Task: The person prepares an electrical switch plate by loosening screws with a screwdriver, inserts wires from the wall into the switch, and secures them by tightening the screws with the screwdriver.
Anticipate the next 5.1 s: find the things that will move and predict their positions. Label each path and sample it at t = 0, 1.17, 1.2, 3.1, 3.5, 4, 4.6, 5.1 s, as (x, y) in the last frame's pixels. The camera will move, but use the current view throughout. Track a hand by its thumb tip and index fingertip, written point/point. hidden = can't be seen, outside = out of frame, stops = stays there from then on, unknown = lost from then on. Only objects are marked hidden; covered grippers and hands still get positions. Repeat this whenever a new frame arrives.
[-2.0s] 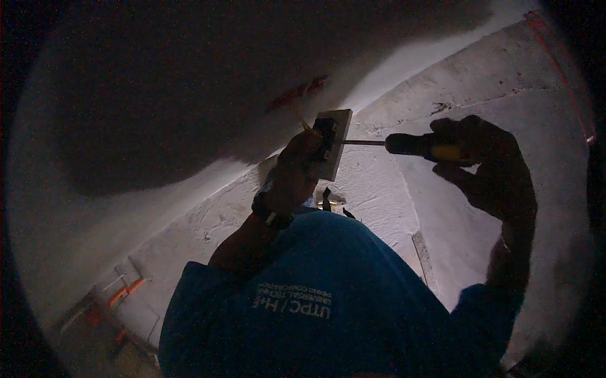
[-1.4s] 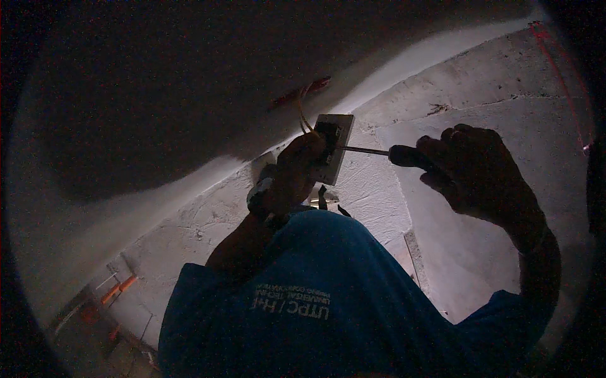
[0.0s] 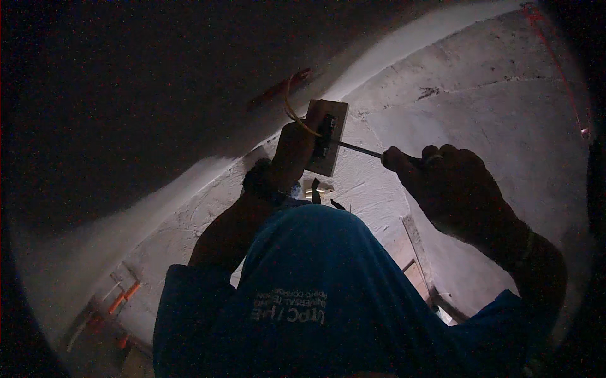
white switch plate with black module: (326, 137) (323, 131) (323, 133) (330, 124) (328, 122) (310, 116) stops
black and yellow screwdriver: (395, 160) (391, 154) (391, 156) (418, 169) (389, 163) (366, 207) (342, 234) (326, 183)
white wire: (288, 110) (288, 110) (288, 110) (288, 110) (288, 110) (267, 101) (288, 102) (283, 89)
left hand: (320, 108)/(322, 134) (321, 104)/(321, 136) (321, 104)/(321, 136) (337, 111)/(323, 126) (303, 109)/(309, 118) (264, 128)/(261, 128) (277, 126)/(277, 122) (285, 113)/(288, 109)
right hand: (416, 177)/(400, 157) (417, 180)/(398, 150) (417, 181)/(398, 151) (426, 183)/(426, 169) (382, 173)/(383, 176) (368, 209)/(363, 206) (344, 233)/(347, 225) (309, 187)/(310, 186)

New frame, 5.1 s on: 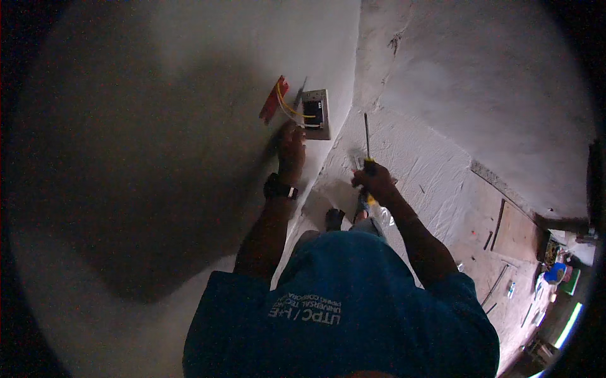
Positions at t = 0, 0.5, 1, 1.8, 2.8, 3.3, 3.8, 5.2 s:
white switch plate with black module: (315, 114) (328, 112) (330, 108) (330, 112) (322, 111) (320, 112) stops
black and yellow screwdriver: (368, 163) (361, 123) (339, 73) (408, 163) (370, 157) (368, 154) (368, 152) (371, 149)
white wire: (286, 112) (288, 129) (286, 125) stops
left hand: (301, 128)/(302, 126) (324, 133)/(330, 128) (329, 140)/(306, 125) (339, 138)/(320, 114) (334, 130)/(317, 96) (332, 130)/(319, 97) (333, 129)/(321, 97) (331, 131)/(314, 98)
right hand: (356, 173)/(358, 174) (342, 129)/(348, 128) (339, 89)/(338, 80) (401, 164)/(403, 169) (393, 173)/(383, 163) (389, 172)/(384, 160) (392, 163)/(381, 158) (378, 167)/(381, 156)

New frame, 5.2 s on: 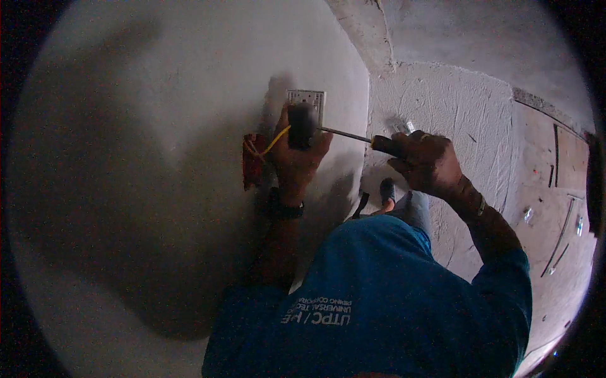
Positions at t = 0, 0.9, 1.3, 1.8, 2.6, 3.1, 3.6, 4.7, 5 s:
white switch plate with black module: (304, 121) (321, 114) (317, 111) (320, 111) (334, 113) (337, 112) (339, 111) (341, 109) (336, 111)
black and yellow screwdriver: (381, 144) (397, 127) (397, 124) (384, 120) (337, 102) (347, 90) (352, 86) (366, 84) (364, 80)
left hand: (329, 136)/(295, 106) (342, 131)/(301, 103) (340, 129)/(298, 103) (348, 127)/(312, 101) (361, 123)/(332, 106) (366, 120)/(331, 103) stops
right hand: (395, 165)/(395, 149) (439, 120)/(418, 127) (436, 116)/(417, 126) (418, 115)/(427, 105) (342, 84)/(362, 72) (351, 64)/(357, 38) (355, 54)/(362, 36) (374, 61)/(381, 42) (369, 49)/(381, 33)

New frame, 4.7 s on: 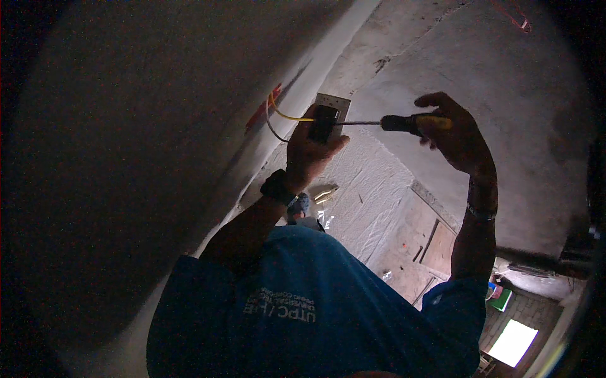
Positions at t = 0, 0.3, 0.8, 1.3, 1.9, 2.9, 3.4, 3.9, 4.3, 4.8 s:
white switch plate with black module: (327, 120) (325, 120) (325, 120) (325, 120) (321, 119) (334, 134) (332, 128) (324, 130) (314, 129) (317, 128)
black and yellow screwdriver: (392, 123) (390, 119) (391, 120) (410, 114) (384, 152) (338, 183) (342, 176) (343, 172) stops
white wire: (271, 128) (271, 128) (271, 128) (271, 128) (271, 128) (271, 128) (271, 128) (271, 128) (254, 168) (266, 156)
left hand: (344, 141)/(323, 109) (345, 141)/(327, 111) (347, 139)/(329, 112) (348, 139)/(326, 108) (346, 136)/(320, 110) (325, 138)/(322, 132) (325, 150)/(314, 133) (288, 175)/(276, 165) (289, 174)/(289, 165) (311, 148)/(299, 141)
right hand: (416, 118)/(419, 109) (418, 110)/(422, 104) (419, 114)/(422, 98) (442, 117)/(442, 104) (388, 115)/(379, 113) (342, 145)/(321, 142) (355, 138)/(321, 133) (339, 135)/(309, 135) (331, 128)/(301, 132) (341, 119)/(321, 133)

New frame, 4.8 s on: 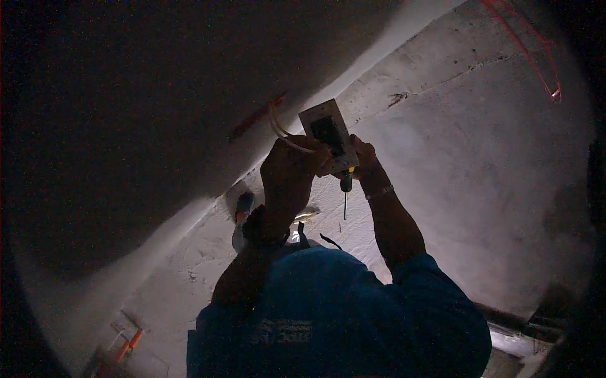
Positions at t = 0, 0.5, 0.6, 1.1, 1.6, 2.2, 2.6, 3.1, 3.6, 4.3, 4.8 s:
black and yellow screwdriver: (346, 184) (344, 182) (341, 182) (334, 182) (328, 181) (329, 183) (331, 184) (330, 185) (330, 184) (335, 184) (340, 182)
white wire: (284, 139) (282, 154) (273, 161) (305, 160) (314, 151) (310, 142) (310, 144) (312, 147) (312, 145) (313, 144) (314, 138)
left hand: (323, 152)/(312, 142) (312, 169)/(288, 144) (298, 179)/(271, 153) (308, 178)/(307, 166) (324, 174)/(319, 165) (327, 164)/(322, 158) (327, 163)/(320, 159) (331, 167)/(323, 160) (333, 165)/(327, 158) (332, 162)/(327, 154) (332, 158)/(325, 153)
right hand: (355, 135)/(331, 143) (352, 131)/(319, 138) (348, 132)/(315, 137) (349, 135)/(315, 134) (341, 137)/(329, 140) (343, 147)/(329, 146) (347, 148)/(332, 148) (350, 148)/(341, 154) (351, 150)/(340, 152) (356, 152)/(328, 145) (357, 153)/(322, 149)

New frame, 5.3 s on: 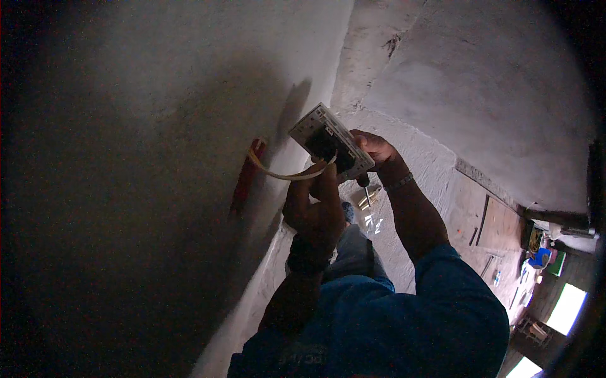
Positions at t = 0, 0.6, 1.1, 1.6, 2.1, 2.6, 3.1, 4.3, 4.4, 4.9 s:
white switch plate with black module: (330, 145) (331, 144) (331, 144) (329, 151) (326, 168) (329, 167) (331, 177) (336, 178) (334, 177) (322, 179)
black and yellow screwdriver: (363, 180) (364, 180) (366, 178) (370, 181) (355, 189) (374, 190) (380, 213) (382, 207) (383, 205) (371, 212)
white wire: (288, 178) (286, 177) (286, 176) (285, 182) (275, 186) (274, 179) (263, 175) (276, 178) (276, 176) (271, 179)
left hand: (332, 169)/(323, 165) (331, 169)/(321, 166) (330, 168)/(318, 165) (324, 173)/(317, 174) (318, 187)/(313, 192) (313, 182)/(315, 187) (316, 188)/(317, 193) (305, 195)/(308, 196) (312, 197)/(305, 195) (357, 207)/(302, 187)
right hand: (366, 140)/(329, 150) (369, 143)/(327, 152) (361, 143)/(331, 155) (350, 171)/(332, 160) (341, 201)/(324, 175) (341, 192)/(326, 176) (338, 201)/(322, 181) (338, 206)/(326, 181) (336, 204)/(326, 181) (322, 193)/(320, 183)

